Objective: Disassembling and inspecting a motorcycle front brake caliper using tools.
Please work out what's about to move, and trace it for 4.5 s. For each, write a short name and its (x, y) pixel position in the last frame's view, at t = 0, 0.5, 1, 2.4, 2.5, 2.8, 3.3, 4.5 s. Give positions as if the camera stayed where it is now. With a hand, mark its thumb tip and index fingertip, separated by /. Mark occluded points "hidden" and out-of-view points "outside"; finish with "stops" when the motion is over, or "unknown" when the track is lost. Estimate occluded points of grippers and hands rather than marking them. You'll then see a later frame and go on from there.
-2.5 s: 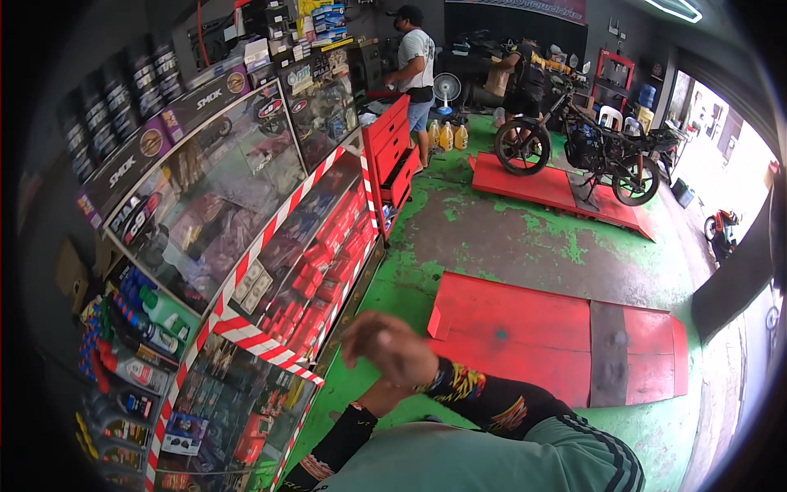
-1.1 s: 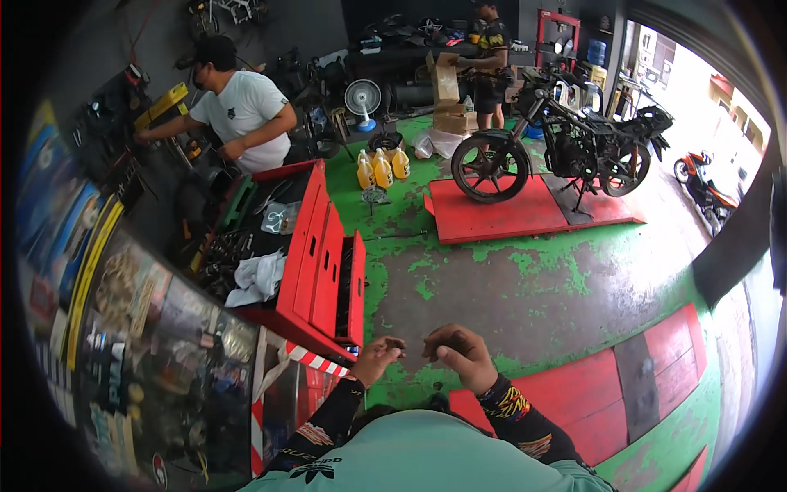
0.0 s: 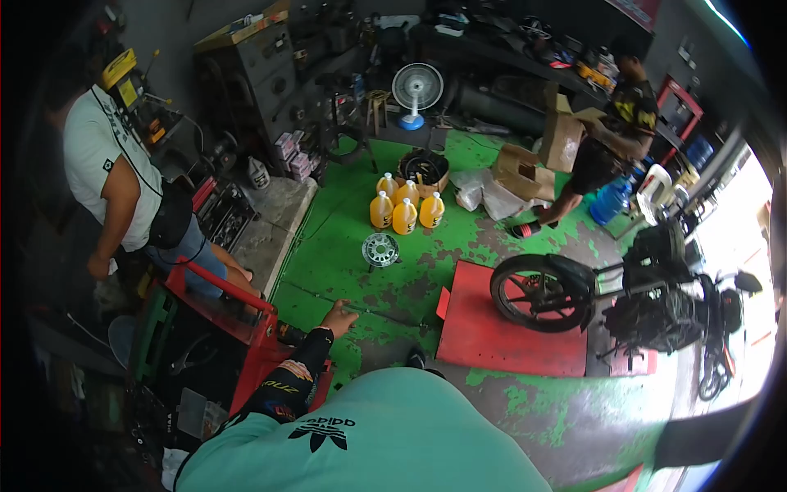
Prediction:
black rubber mallet: hidden hidden hidden hidden hidden hidden (346, 16) outside
left hand: (356, 317)/(347, 303) (326, 297)/(313, 292) (312, 231)/(304, 231) (306, 152)/(305, 155) (307, 154)/(307, 157) (312, 170)/(312, 174) (375, 151)/(373, 160) (397, 155)/(394, 169)
right hand: (471, 431)/(477, 423) (505, 285)/(502, 290) (459, 264)/(461, 268) (412, 58)/(414, 57) (410, 54)/(412, 54) (384, 30)/(384, 30) (345, 20)/(349, 14) outside

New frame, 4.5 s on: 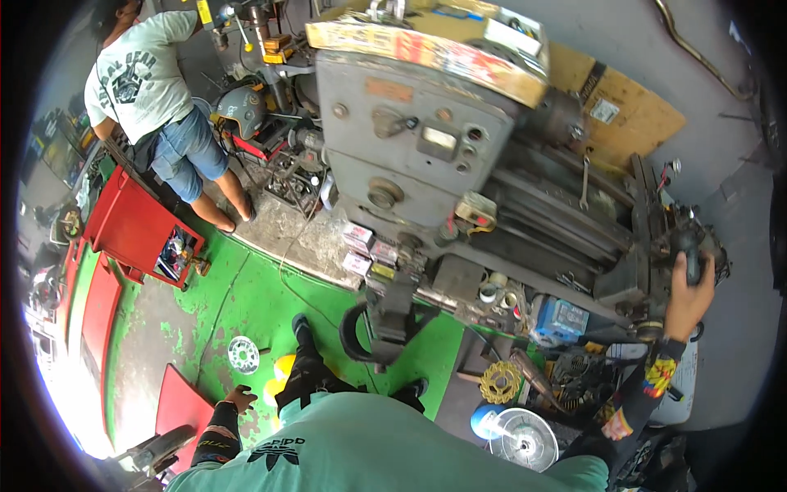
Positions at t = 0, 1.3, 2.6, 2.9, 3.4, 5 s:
black rubber mallet: (691, 256) (81, 191) (82, 306) (92, 279) (75, 241) (81, 192)
left hand: (257, 398)/(250, 389) (224, 405)/(229, 414) (134, 406)/(139, 414) (141, 387)/(146, 394) (108, 358)/(113, 363) (72, 262)/(74, 265)
right hand: (683, 253)/(700, 249) (85, 207)/(86, 215) (87, 302)/(92, 303) (96, 278)/(100, 283) (78, 241)/(80, 246) (83, 193)/(83, 196)

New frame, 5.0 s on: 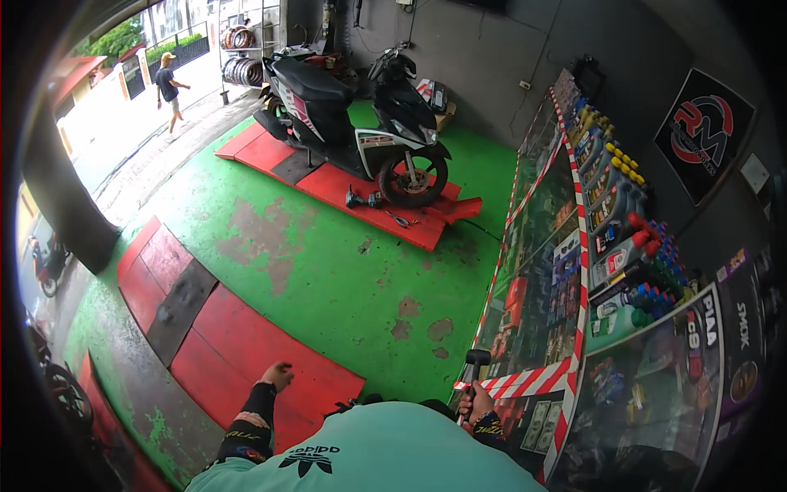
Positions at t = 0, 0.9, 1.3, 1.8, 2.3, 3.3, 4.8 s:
black rubber mallet: (476, 368) (476, 247) (424, 221) (449, 193) (409, 193) (404, 202) (424, 207)
left hand: (289, 379)/(289, 372) (340, 222)/(336, 225) (366, 189)/(363, 191) (389, 190)/(387, 189) (388, 184)/(388, 186) (390, 177)/(389, 178) (389, 178)/(387, 178)
right hand: (473, 381)/(465, 390) (480, 254)/(471, 260) (426, 229)/(419, 233) (442, 203)/(435, 206) (411, 204)/(406, 210) (406, 209)/(403, 211) (422, 212)/(415, 214)

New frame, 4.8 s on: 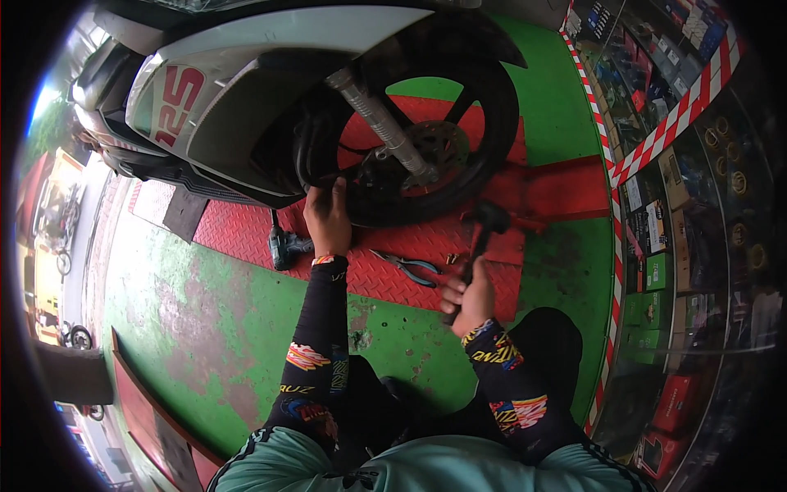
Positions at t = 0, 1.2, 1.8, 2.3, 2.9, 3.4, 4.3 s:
black rubber mallet: (483, 236) (596, 211) (414, 204) (438, 195) (599, 210) (550, 214) (471, 203)
right hand: (482, 256)/(462, 270) (553, 239)/(519, 242) (432, 242)/(415, 269) (459, 239)/(438, 262) (554, 234)/(522, 239) (501, 243)/(475, 248) (478, 252)/(450, 264)

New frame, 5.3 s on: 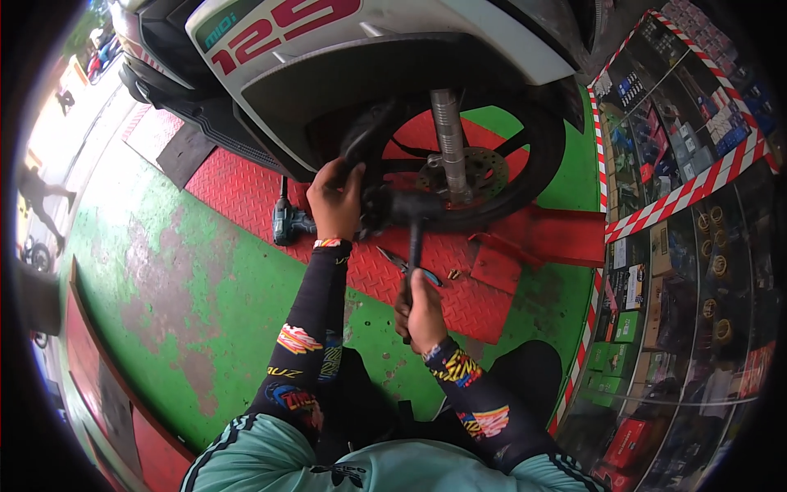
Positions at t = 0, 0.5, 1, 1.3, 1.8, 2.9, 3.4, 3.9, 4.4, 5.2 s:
black rubber mallet: (416, 230) (553, 238) (468, 264) (440, 261) (439, 261) hidden hidden hidden hidden hidden
black brake caliper with bracket and hose: (373, 207) (371, 228) (381, 228) (385, 240) (419, 260) (434, 259) (440, 258) (439, 258) stops
left hand: (361, 164)/(350, 159) (374, 199)/(367, 187) (398, 229)/(379, 198) (398, 229)/(372, 209) (396, 226)/(421, 216) (394, 215)/(437, 208) stops
right hand: (439, 269)/(420, 288) (549, 269)/(529, 282) (460, 292)/(463, 298) (445, 291)/(444, 294) (451, 288)/(458, 279) (444, 288)/(454, 276) (447, 285)/(454, 273) (447, 289)/(451, 276) (441, 291)/(447, 280) (432, 297)/(438, 282)

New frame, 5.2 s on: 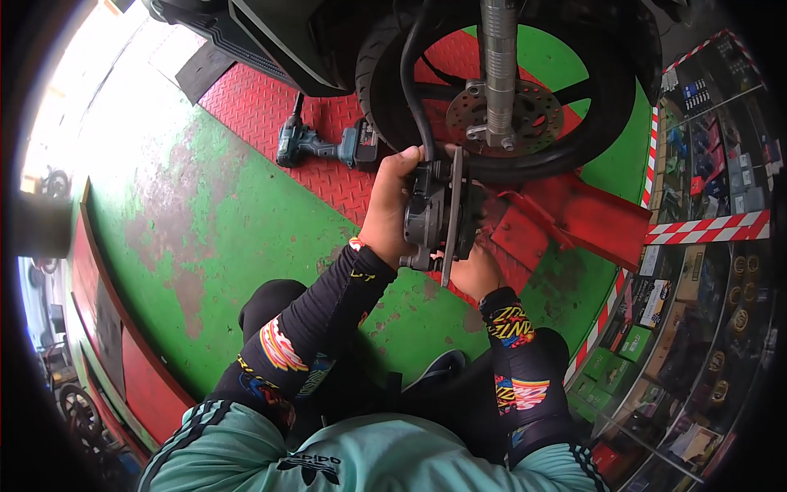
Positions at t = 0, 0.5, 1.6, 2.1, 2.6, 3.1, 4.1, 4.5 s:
black brake caliper with bracket and hose: (441, 216) (433, 217) (425, 220) (387, 224) (392, 242) (432, 260) (421, 272) (422, 271)
left hand: (403, 149)/(459, 153) (396, 151)/(449, 155) (386, 158)/(437, 162) (360, 162)/(401, 172) (391, 171)/(403, 185) (438, 182)/(428, 176) (435, 202)/(422, 192) (434, 199)/(426, 196)
right hand: (437, 256)/(447, 239) (434, 257)/(446, 246) (535, 131)/(540, 121) (527, 129)/(529, 125) (528, 129)/(529, 124) (528, 133)/(527, 128) (541, 146)/(541, 141) (522, 146)/(526, 147)

